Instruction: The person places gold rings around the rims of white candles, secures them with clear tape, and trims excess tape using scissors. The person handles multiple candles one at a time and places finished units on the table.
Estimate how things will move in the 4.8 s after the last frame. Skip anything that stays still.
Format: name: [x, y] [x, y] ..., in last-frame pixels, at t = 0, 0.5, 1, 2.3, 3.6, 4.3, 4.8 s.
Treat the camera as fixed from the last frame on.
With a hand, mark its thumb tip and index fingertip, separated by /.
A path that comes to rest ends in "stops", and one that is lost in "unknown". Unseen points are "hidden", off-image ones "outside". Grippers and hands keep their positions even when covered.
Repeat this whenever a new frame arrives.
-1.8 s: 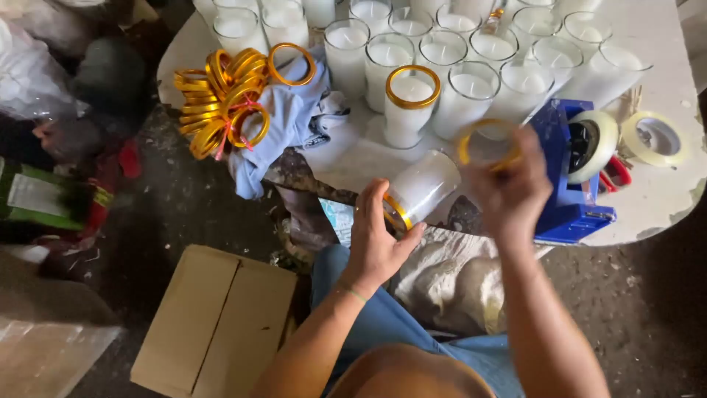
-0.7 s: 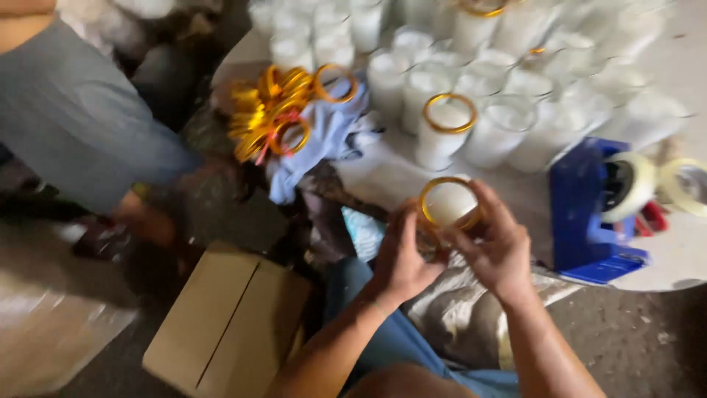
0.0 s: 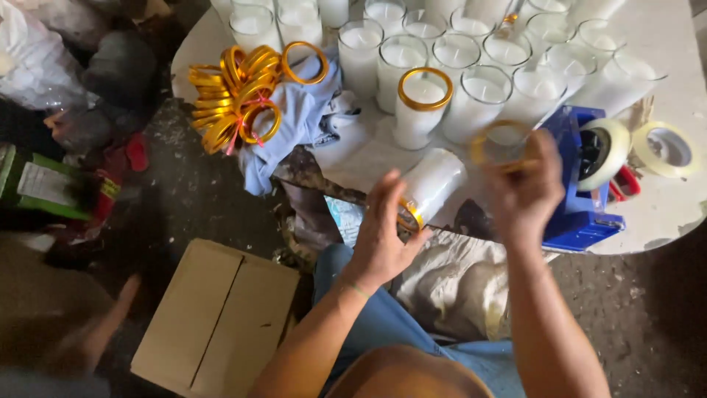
white glass candle with gold rim: [430, 188] [429, 190] [434, 192] [427, 184] [437, 191] [436, 196] [443, 200]
gold ring: [503, 147] [435, 180] [505, 150] [438, 179] [457, 173] [476, 164] [463, 172]
left hand: [430, 229]/[403, 182] [429, 227]/[406, 186] [423, 225]/[407, 186] [423, 223]/[393, 174] [435, 230]/[406, 182] [438, 228]/[407, 183] [439, 234]/[416, 192]
right hand: [490, 161]/[535, 133] [433, 208]/[467, 154] [511, 164]/[535, 140] [447, 206]/[482, 162] [448, 188]/[457, 187] [464, 184]/[512, 141] [449, 180]/[466, 142]

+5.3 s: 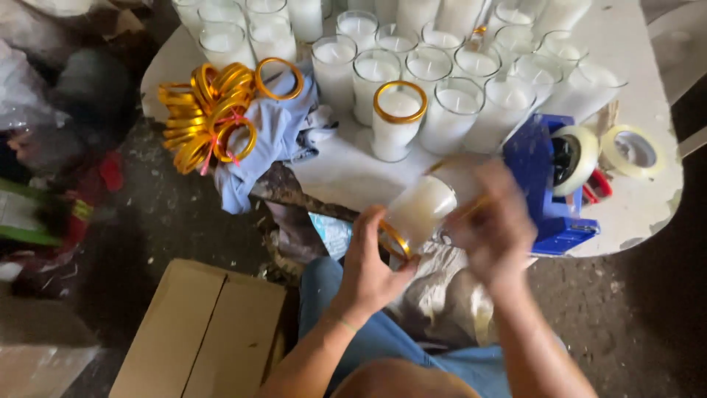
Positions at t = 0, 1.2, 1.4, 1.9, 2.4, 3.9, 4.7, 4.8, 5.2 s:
white glass candle with gold rim: [416, 214] [391, 227] [389, 227] [390, 225] [388, 223] [391, 234] [365, 249] [361, 251] [386, 225]
gold ring: [458, 188] [466, 180] [443, 191] [414, 208] [469, 169] [398, 224] [415, 194] [433, 184] [467, 181]
left hand: [413, 258]/[385, 210] [401, 266]/[362, 226] [400, 265]/[354, 222] [404, 265]/[359, 215] [400, 263]/[360, 221] [398, 271]/[367, 221] [338, 272]/[343, 243] [328, 273]/[335, 245] [362, 252]/[345, 190]
right hand: [445, 213]/[475, 174] [476, 198]/[498, 164] [443, 212]/[462, 171] [416, 239]/[444, 185] [467, 184]/[508, 149] [394, 256]/[408, 197] [414, 218]/[436, 169] [432, 208]/[457, 163] [460, 200]/[488, 161]

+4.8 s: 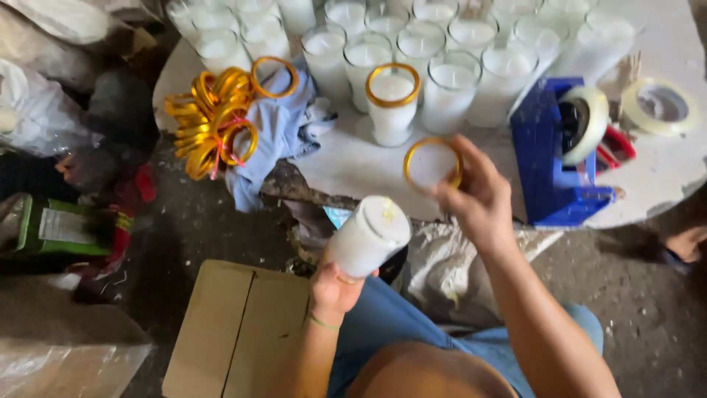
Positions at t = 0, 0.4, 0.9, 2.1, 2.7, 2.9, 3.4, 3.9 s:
white glass candle with gold rim: [367, 238] [386, 211] [398, 158] [351, 123] stops
gold ring: [432, 165] [469, 158] [461, 164] [456, 160] [450, 159] [402, 201] [460, 145] [443, 180]
white glass candle: [450, 91] [450, 91] [450, 91] [410, 186] [389, 205] [394, 209] [393, 210] [390, 214]
left hand: [336, 262]/[341, 234] [364, 239]/[343, 179] [415, 184]/[381, 119] [424, 230]/[374, 175] [401, 241]/[369, 201] [408, 242]/[374, 199] [401, 248]/[370, 202] [372, 223]/[383, 224]
right hand: [433, 189]/[456, 141] [464, 179]/[490, 136] [465, 172]/[486, 138] [439, 206]/[435, 186] [441, 191]/[432, 186] [408, 229]/[402, 228] [457, 170]/[454, 173] [431, 210]/[433, 206]

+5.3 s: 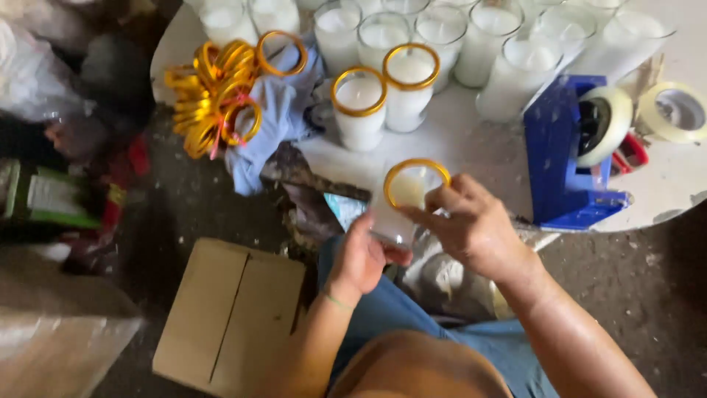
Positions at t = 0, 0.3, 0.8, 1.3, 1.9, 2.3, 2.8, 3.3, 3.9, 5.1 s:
gold ring: [418, 187] [438, 177] [464, 169] [455, 160] [473, 153] [496, 151] [502, 137] [457, 155] [457, 159] [467, 150]
white glass candle: [400, 208] [406, 207] [396, 206] [391, 212] [384, 210] [395, 214] [447, 170] [448, 167] [450, 169] [460, 162]
left hand: [367, 209]/[399, 219] [385, 211]/[399, 217] [367, 205]/[400, 216] [362, 201]/[400, 209] [350, 204]/[410, 213] [361, 207]/[417, 206] [467, 210]/[436, 144] [467, 202]/[442, 130] [464, 204]/[446, 131] [469, 190]/[459, 120]
right hand: [423, 212]/[411, 216] [439, 206]/[426, 204] [471, 196]/[459, 190] [443, 189]/[444, 194] [447, 206]/[431, 199] [470, 177]/[473, 167] [502, 166]/[501, 162] [458, 178]/[455, 176] [456, 183]/[455, 180] [481, 176]/[504, 139]

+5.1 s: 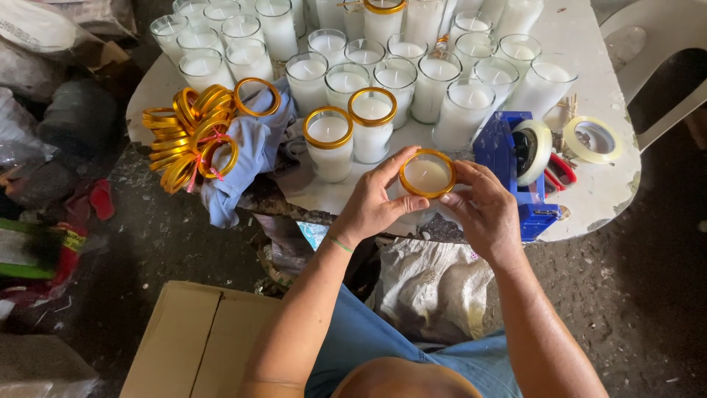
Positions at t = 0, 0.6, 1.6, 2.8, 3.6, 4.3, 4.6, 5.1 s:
strip of clear tape: hidden hidden hidden [548, 312] [542, 244] [519, 223] [486, 233] [443, 228]
left hand: [431, 207]/[417, 148] [430, 205]/[417, 147] [431, 207]/[411, 142] [541, 224]/[549, 231] [545, 249]/[551, 263] [519, 265]/[503, 215] [491, 259]/[484, 232] [394, 207]/[394, 192]
right hand: [439, 195]/[456, 162] [440, 195]/[455, 163] [439, 201]/[464, 161] outside [553, 236]/[568, 219] [524, 245]/[537, 211] [488, 252]/[487, 221] [479, 278]/[496, 249]

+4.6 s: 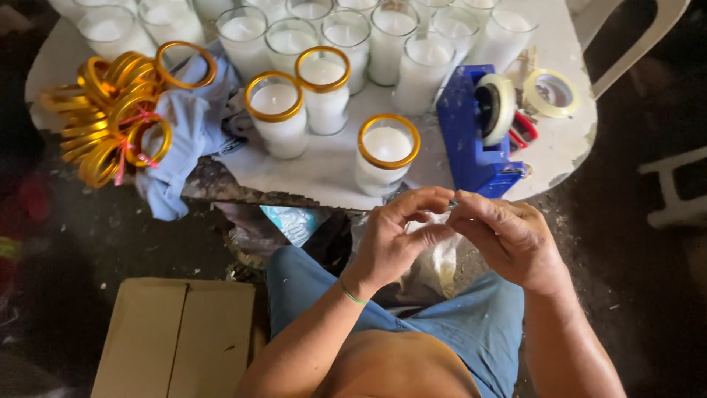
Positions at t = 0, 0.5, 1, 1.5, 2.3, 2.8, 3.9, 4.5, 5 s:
gold ring: [389, 140] [389, 140] [389, 140] [389, 140] [387, 157] [373, 149] [368, 152] [379, 148] [385, 145]
white glass candle: [384, 156] [384, 156] [384, 156] [384, 156] [384, 167] [372, 163] [368, 164] [374, 165] [382, 163]
strip of clear tape: [452, 205] [407, 203] [407, 177] [419, 166] [415, 122] [396, 183] [400, 183] hidden hidden
left hand: [459, 232]/[451, 203] [353, 185]/[351, 168] [325, 155]/[332, 147] [352, 130]/[338, 113] [399, 201]/[374, 120] [402, 182]/[344, 123] [390, 185]/[346, 119] [378, 196]/[351, 113] [394, 180]/[364, 118]
right hand: [455, 224]/[453, 192] [447, 251]/[463, 221] [467, 257]/[479, 214] [466, 242]/[478, 205] [436, 150]/[429, 119] [396, 213]/[392, 179] [410, 189]/[414, 186] [420, 151]/[422, 127] [420, 162]/[430, 127]

